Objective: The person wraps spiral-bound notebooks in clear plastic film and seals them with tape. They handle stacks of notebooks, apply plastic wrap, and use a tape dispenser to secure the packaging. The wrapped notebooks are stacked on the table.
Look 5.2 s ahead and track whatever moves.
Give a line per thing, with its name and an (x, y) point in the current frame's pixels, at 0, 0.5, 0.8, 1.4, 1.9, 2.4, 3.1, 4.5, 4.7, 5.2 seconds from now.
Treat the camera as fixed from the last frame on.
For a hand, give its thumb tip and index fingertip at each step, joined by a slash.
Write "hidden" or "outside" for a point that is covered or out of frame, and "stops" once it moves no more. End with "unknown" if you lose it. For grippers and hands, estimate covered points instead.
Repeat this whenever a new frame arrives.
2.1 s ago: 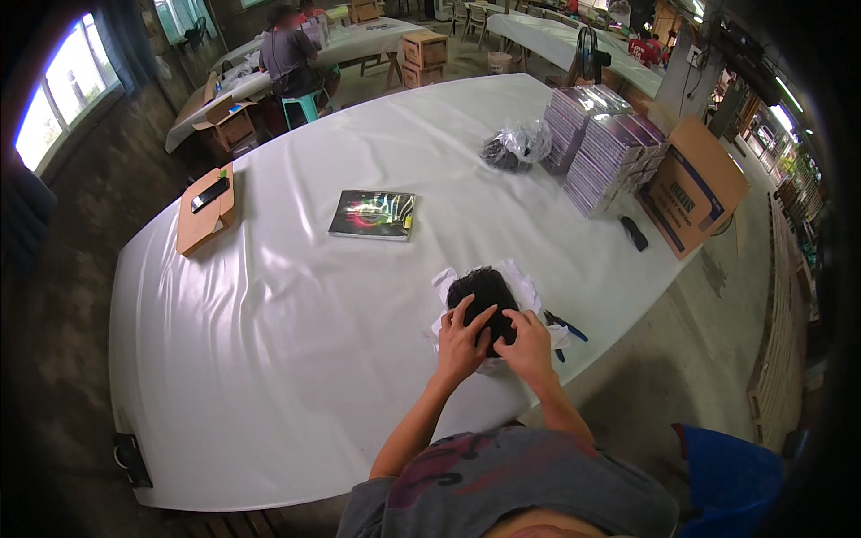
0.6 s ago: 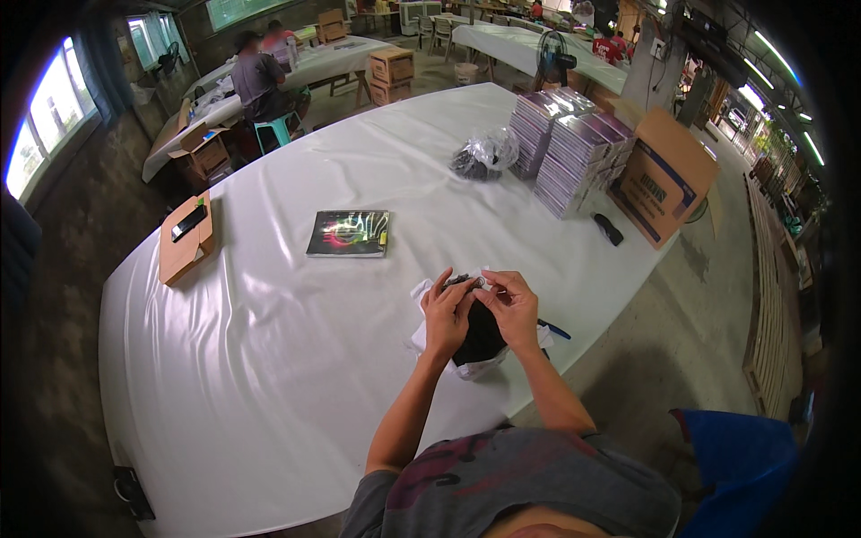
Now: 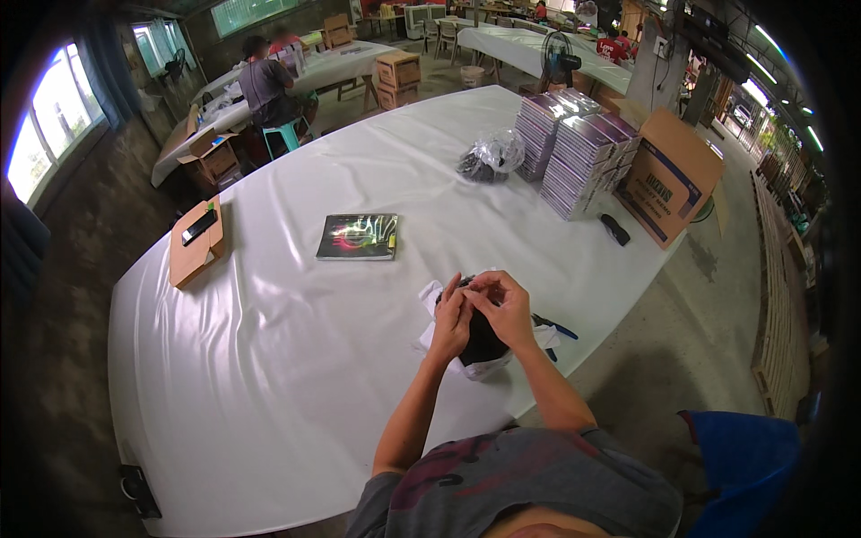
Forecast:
bundle of black spiral coils in white paper: (474, 327) (478, 320) (464, 319) (471, 314) (529, 303) (538, 260) (532, 266) (538, 254) (539, 260) (543, 253)
blue-handled cutting pliers: (552, 332) (552, 332) (552, 332) (552, 332) (592, 311) (611, 294) stops
left hand: (472, 301)/(478, 288) (475, 348)/(450, 324) (469, 314)/(431, 305) (477, 310)/(441, 270) (523, 323)/(560, 291) (535, 287)/(562, 292) (531, 271)/(489, 265) (557, 267)/(517, 256) (549, 277)/(522, 257) (537, 252)/(520, 236)
right hand: (469, 294)/(476, 284) (518, 313)/(537, 289) (470, 329)/(499, 301) (514, 340)/(510, 310) (560, 325)/(563, 306) (579, 247)/(586, 226) (537, 263)/(538, 227) (564, 280)/(570, 263) (578, 278)/(580, 262) (577, 264)/(584, 226)

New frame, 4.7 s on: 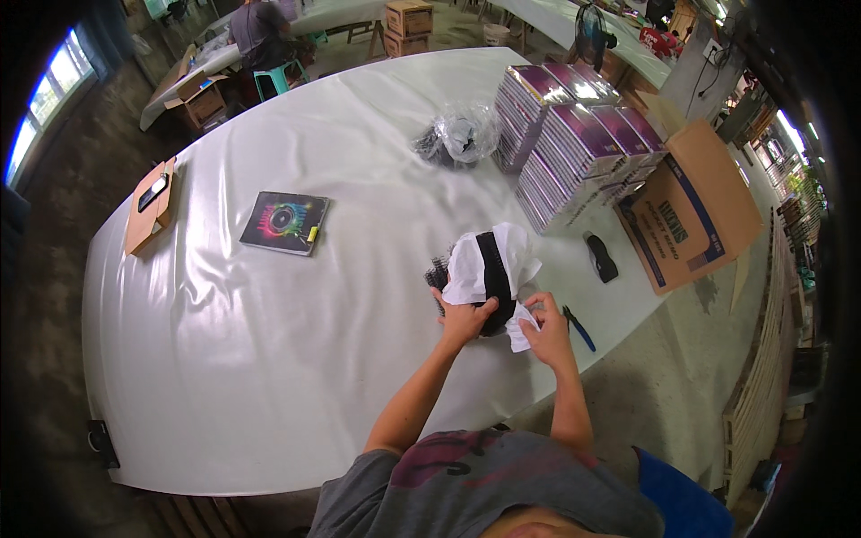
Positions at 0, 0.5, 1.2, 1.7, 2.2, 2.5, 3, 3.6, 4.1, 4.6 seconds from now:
clear plastic bag of black coils: (456, 136) (456, 136) (456, 136) (456, 136) (456, 136) (456, 136) (456, 136) (413, 144) (308, 213) (312, 314)
small strip of white wrapping: hidden hidden (475, 213) (522, 179) (536, 168) hidden hidden hidden hidden hidden
left hand: (495, 304)/(469, 270) (477, 277)/(462, 251) (422, 245)/(370, 225) (442, 315)/(409, 300) (432, 319)/(410, 302) (427, 323)/(399, 303) (433, 322)/(402, 303) (436, 316)/(403, 300) (434, 315)/(398, 287) (289, 358)/(267, 347)
right hand: (525, 322)/(532, 302) (527, 305)/(549, 258) (468, 215)/(463, 219) (507, 184)/(502, 191) (530, 155)/(526, 158) (616, 94)/(591, 117) (483, 112)/(491, 110) (406, 128)/(420, 132) (304, 152)/(308, 147) (293, 358)/(293, 333)

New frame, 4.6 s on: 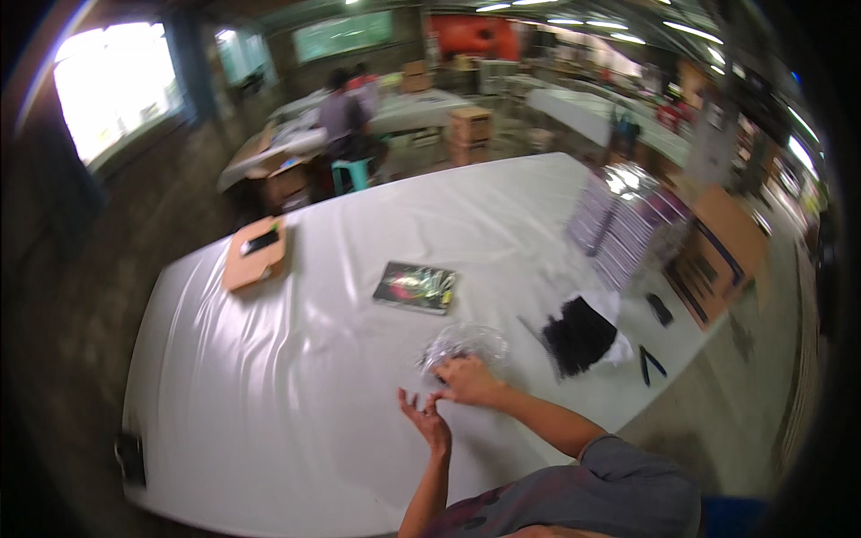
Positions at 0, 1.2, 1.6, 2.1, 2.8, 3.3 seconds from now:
clear plastic bag of black coils: (461, 355) (472, 332) (471, 314) (497, 355) (497, 355) hidden
left hand: (436, 393)/(409, 385) (454, 358)/(451, 306) (449, 337)/(446, 288) (468, 348)/(478, 305) (655, 413)/(686, 372) (696, 451)/(706, 432)
right hand: (440, 393)/(440, 372) (499, 305)/(504, 286) (497, 290)/(503, 272) (535, 321)/(561, 291) (599, 450)/(602, 441) (640, 473)/(640, 460)

